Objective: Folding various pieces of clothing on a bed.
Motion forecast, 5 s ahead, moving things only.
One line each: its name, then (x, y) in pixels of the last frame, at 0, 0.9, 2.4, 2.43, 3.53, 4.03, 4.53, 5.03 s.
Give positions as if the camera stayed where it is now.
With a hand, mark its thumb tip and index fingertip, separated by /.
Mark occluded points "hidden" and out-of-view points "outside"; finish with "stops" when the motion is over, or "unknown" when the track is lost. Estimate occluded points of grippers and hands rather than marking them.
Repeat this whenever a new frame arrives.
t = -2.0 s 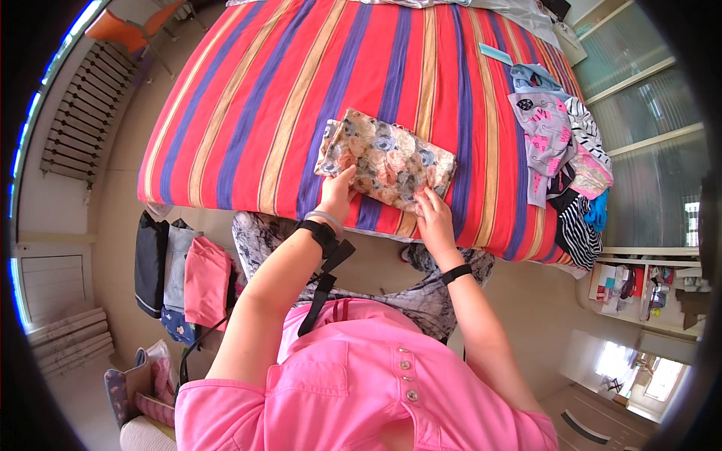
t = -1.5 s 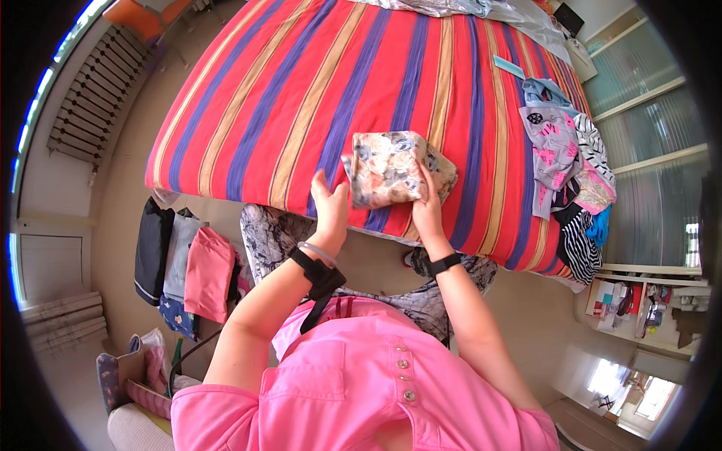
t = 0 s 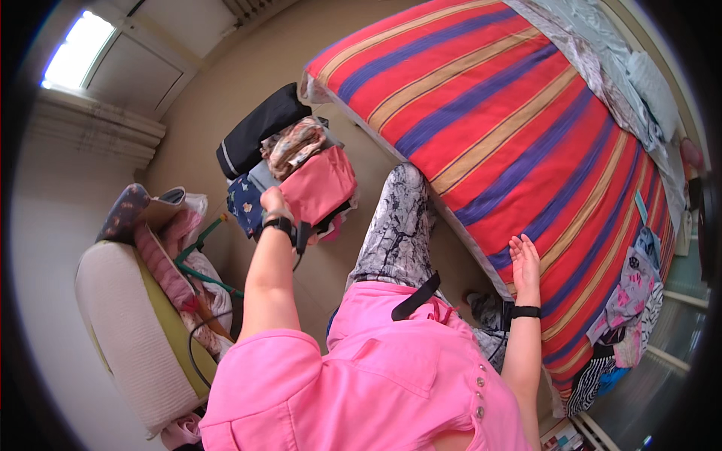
black and grey umbrella-print cloth: (630, 288) (627, 309) (575, 265) (576, 265) (551, 277) (562, 279) (623, 232) (547, 231)
left hand: (282, 178)/(284, 175) (520, 234)/(525, 233) (527, 268)/(542, 257) (528, 267)/(542, 256) (520, 229)/(519, 218) (567, 167)/(569, 174) (572, 157)/(570, 160) (477, 211)/(468, 214)
right hand: (529, 245)/(526, 238) (579, 340)/(580, 342) (547, 285)/(557, 289) (544, 286)/(556, 290) (553, 329)/(550, 324) (620, 338)/(619, 328) (626, 328)/(622, 322) (541, 305)/(535, 310)

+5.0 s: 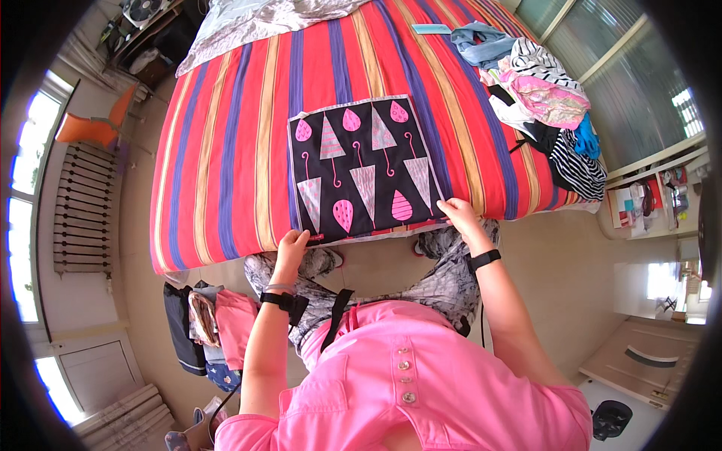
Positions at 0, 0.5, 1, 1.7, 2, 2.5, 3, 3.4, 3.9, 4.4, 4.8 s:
black and grey umbrella-print cloth: (361, 169) (364, 197) (357, 168) (360, 162) (393, 152) (397, 158) (274, 199) (151, 369) (202, 351) stops
left hand: (307, 231)/(307, 240) (304, 270)/(301, 269) (300, 159)/(287, 151) (312, 177)/(310, 170) (411, 171)/(405, 157) (375, 176)/(368, 178) (265, 227)/(264, 222) (175, 360)/(165, 358) (242, 259)/(233, 251) (383, 224)/(370, 181) (376, 227)/(363, 183)
right hand: (439, 202)/(442, 211) (453, 236)/(456, 240) (410, 136)/(419, 131) (347, 207)/(353, 176) (382, 228)/(382, 215) (416, 192)/(421, 176) (401, 196)/(407, 176) (403, 196)/(408, 174) (397, 207)/(401, 185) (471, 182)/(475, 172) (536, 172)/(544, 169)

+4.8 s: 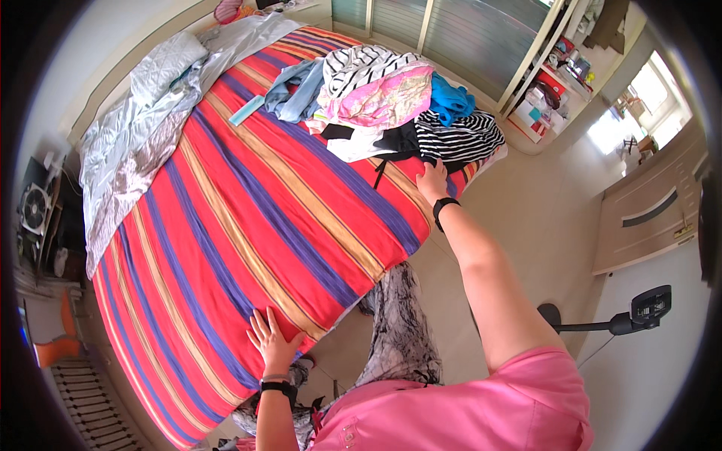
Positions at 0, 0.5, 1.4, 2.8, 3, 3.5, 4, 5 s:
black top with thin white stripes: (457, 136) (460, 135) (365, 267) (268, 304) (270, 298) (283, 291) (287, 330) (229, 292)
right hand: (418, 175)/(425, 165) (416, 151)/(412, 149) (256, 351)/(250, 344) (354, 257)/(358, 245) (357, 272)/(359, 271) (377, 278)/(367, 278) (405, 255)/(395, 256) (331, 171)/(330, 172)

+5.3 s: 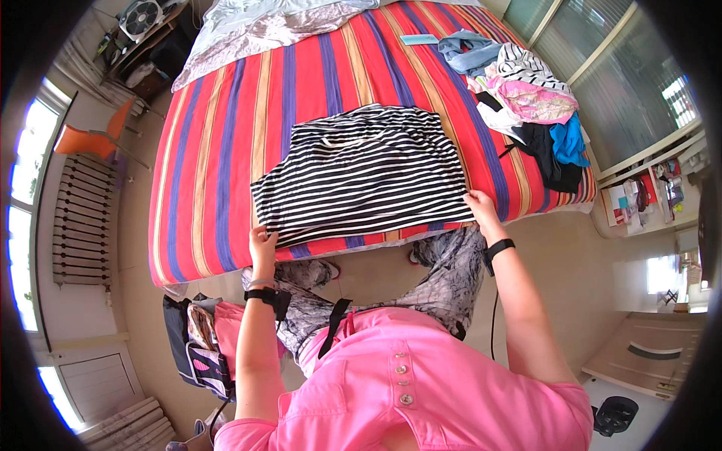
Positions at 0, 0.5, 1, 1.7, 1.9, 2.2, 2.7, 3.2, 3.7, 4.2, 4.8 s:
black top with thin white stripes: (363, 175) (365, 175) (368, 178) (375, 161) (374, 164) (367, 160) (368, 181) (373, 162) (381, 152) (378, 189) (370, 203)
left hand: (277, 229)/(266, 225) (266, 216)/(255, 211) (287, 179)/(282, 172) (283, 169)/(276, 161) (271, 213)/(267, 214) (287, 204)/(292, 211) (274, 229)/(277, 232) (376, 188)/(365, 174) (340, 198)/(339, 190) (290, 147)/(296, 138) (330, 266)/(336, 256)
right hand: (466, 194)/(466, 193) (463, 189)/(467, 186) (429, 147)/(435, 134) (460, 147)/(463, 141) (465, 189)/(470, 194) (456, 191)/(457, 199) (478, 205)/(481, 203) (380, 178)/(376, 169) (426, 126)/(419, 118) (460, 117)/(458, 106) (428, 238)/(426, 235)

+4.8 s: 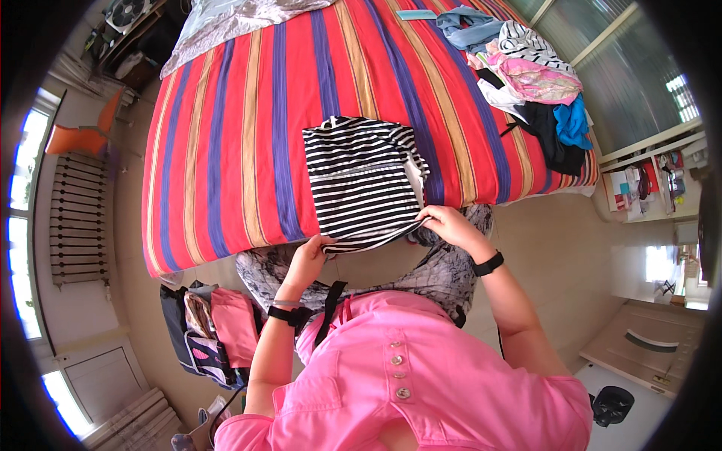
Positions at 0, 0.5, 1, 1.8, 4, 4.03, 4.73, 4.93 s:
black top with thin white stripes: (364, 183) (362, 160) (360, 173) (360, 163) (215, 324) stops
left hand: (324, 249)/(331, 238) (345, 200)/(340, 176) (320, 219)/(326, 203) (336, 187)/(325, 173) (360, 189)/(353, 167) (359, 191)/(352, 169) (350, 198)/(346, 175) unknown
right hand: (426, 218)/(423, 215) (375, 189)/(378, 165) (414, 202)/(404, 188) (395, 180)/(383, 154) (427, 179)/(425, 173) (439, 170)/(436, 166) (542, 94)/(541, 94) (540, 80)/(538, 76)

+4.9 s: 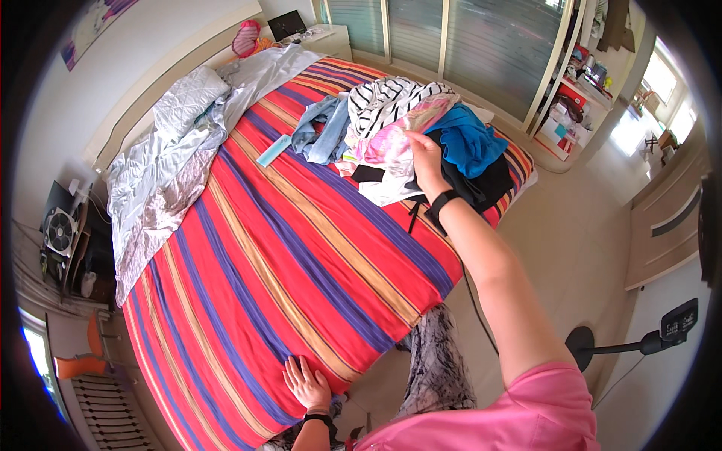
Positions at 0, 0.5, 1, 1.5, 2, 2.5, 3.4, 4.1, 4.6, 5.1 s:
pink and cream patterned dress: (400, 135) (368, 229) (333, 306) (307, 359) (308, 348) (318, 383) (312, 357) (302, 360) (306, 369) (312, 366)
right hand: (410, 138)/(404, 134) (332, 378)/(331, 380) (365, 311)/(368, 296) (355, 313)/(367, 290) (356, 301)/(363, 302) (468, 219)/(439, 214) (392, 338)/(390, 327) (333, 322)/(336, 318) (358, 332)/(351, 330) (376, 316)/(378, 309)

